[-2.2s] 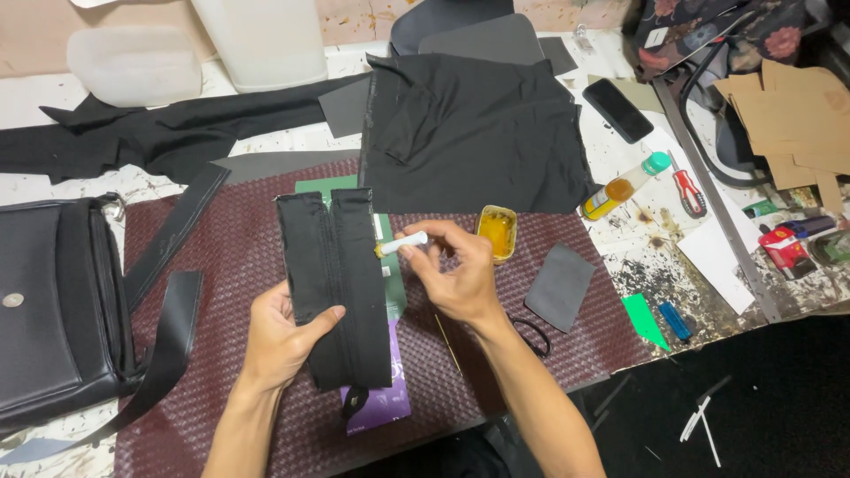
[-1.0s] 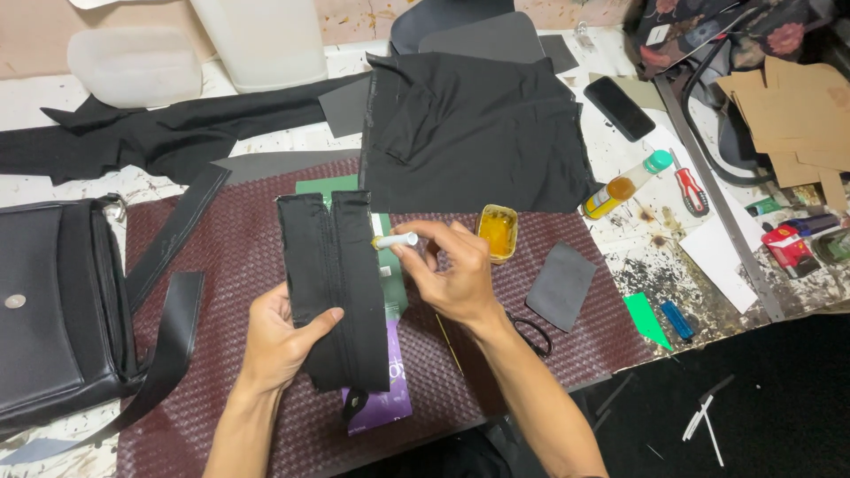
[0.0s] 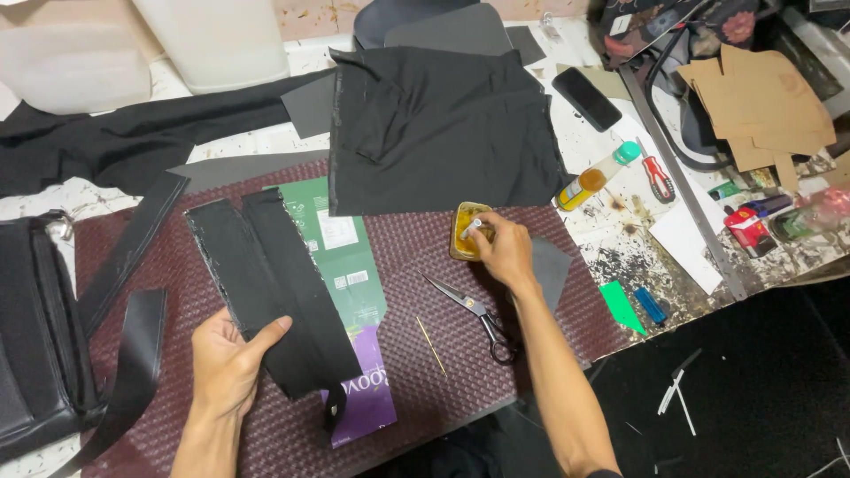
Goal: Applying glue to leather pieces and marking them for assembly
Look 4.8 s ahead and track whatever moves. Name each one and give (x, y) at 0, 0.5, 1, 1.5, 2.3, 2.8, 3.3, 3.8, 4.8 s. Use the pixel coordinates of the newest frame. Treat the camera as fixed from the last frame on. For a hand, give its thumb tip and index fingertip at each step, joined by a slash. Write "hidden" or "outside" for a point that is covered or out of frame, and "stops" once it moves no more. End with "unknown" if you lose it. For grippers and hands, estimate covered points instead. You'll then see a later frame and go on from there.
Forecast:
black zippered fabric panel: (274, 292) (274, 300) (290, 301) (304, 306) (309, 304) (291, 307) (271, 295) (248, 286) (270, 297)
white glue applicator stick: (471, 227) (490, 227) (463, 257) (369, 268) (374, 263) (496, 174) (469, 217) (499, 233) (360, 317)
left hand: (288, 321)/(275, 300) (286, 325)/(266, 294) (296, 327)/(277, 291) (310, 328)/(292, 294) (314, 332)/(299, 298) (296, 333)/(280, 298) (285, 330)/(271, 296) (284, 336)/(253, 286) (295, 337)/(263, 292)
right hand: (472, 231)/(475, 219) (491, 228)/(493, 222) (466, 260)/(469, 251) (370, 273)/(372, 257) (372, 270)/(374, 253) (497, 179)/(504, 172) (471, 219)/(473, 208) (500, 231)/(506, 230) (359, 325)/(361, 308)

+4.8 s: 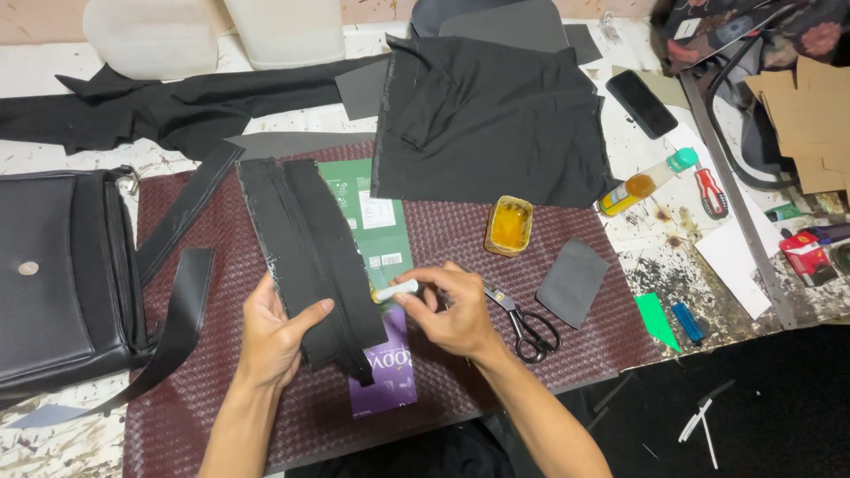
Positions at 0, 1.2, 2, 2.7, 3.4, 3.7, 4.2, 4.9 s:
black zippered fabric panel: (312, 262) (313, 261) (329, 263) (316, 255) (300, 249) (292, 248) (292, 246) (320, 249)
white glue applicator stick: (396, 289) (399, 308) (392, 255) (393, 285) (393, 317) (401, 328) (521, 253) (398, 237)
left hand: (332, 302)/(306, 256) (332, 297)/(306, 255) (346, 306)/(327, 261) (338, 299)/(314, 256) (328, 290)/(299, 250) (323, 286)/(290, 245) (322, 292)/(288, 248) (343, 305)/(318, 259)
right hand: (394, 296)/(398, 280) (396, 313)/(401, 298) (391, 262)/(395, 249) (390, 290)/(391, 276) (392, 324)/(392, 312) (401, 334)/(402, 321) (521, 261)/(528, 249) (397, 241)/(406, 226)

